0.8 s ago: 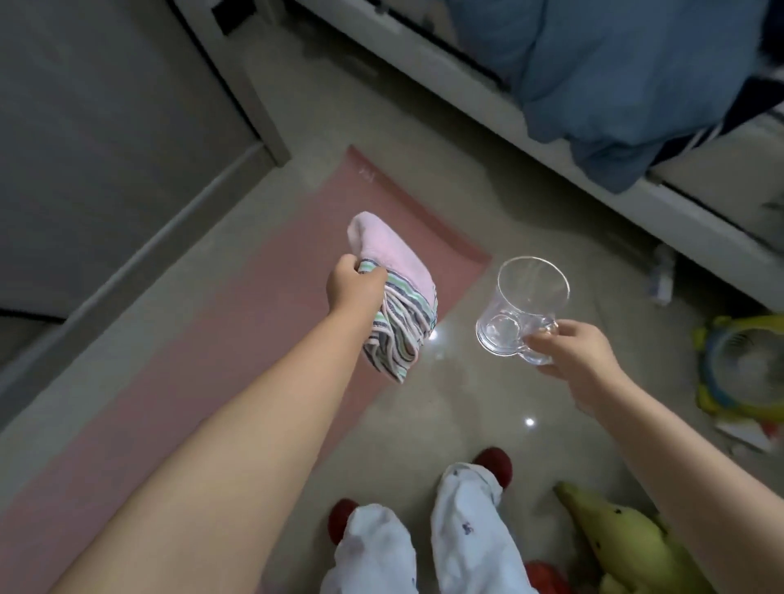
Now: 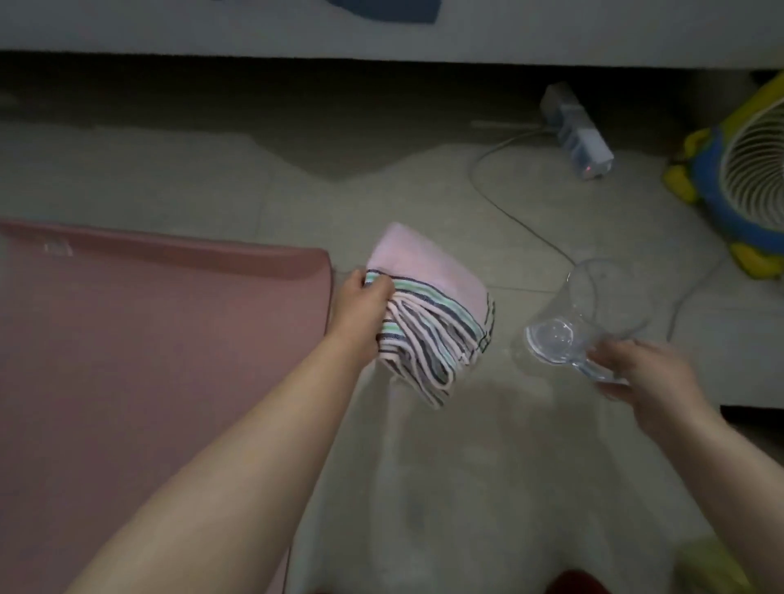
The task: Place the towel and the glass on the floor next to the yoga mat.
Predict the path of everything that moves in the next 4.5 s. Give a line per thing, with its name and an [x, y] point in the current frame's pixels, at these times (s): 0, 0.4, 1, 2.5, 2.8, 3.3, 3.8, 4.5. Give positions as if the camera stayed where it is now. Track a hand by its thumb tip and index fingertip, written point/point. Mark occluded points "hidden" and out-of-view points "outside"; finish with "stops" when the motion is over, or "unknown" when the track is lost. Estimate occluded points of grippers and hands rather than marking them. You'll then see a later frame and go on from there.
pink towel with striped border: [429, 312] [419, 330] [424, 330] [340, 352] stops
clear glass mug: [586, 316] [556, 304] [567, 317] hidden [494, 340] [494, 340] hidden hidden
pink yoga mat: [129, 398] [129, 398] [129, 398] [5, 438] [37, 420] [66, 430] [63, 452] [98, 391]
left hand: [383, 293]/[388, 285] [384, 341]/[358, 302] [390, 348]/[362, 303] [249, 393]/[244, 349] [263, 397]/[250, 353] [269, 401]/[256, 358] [242, 364]/[192, 354] [242, 388]/[203, 355]
right hand: [588, 347]/[595, 349] [557, 333]/[559, 329] [568, 345]/[571, 344] [290, 275]/[293, 248] [302, 241]/[311, 238] [307, 244]/[317, 242] [288, 285]/[271, 255] [284, 269]/[278, 247]

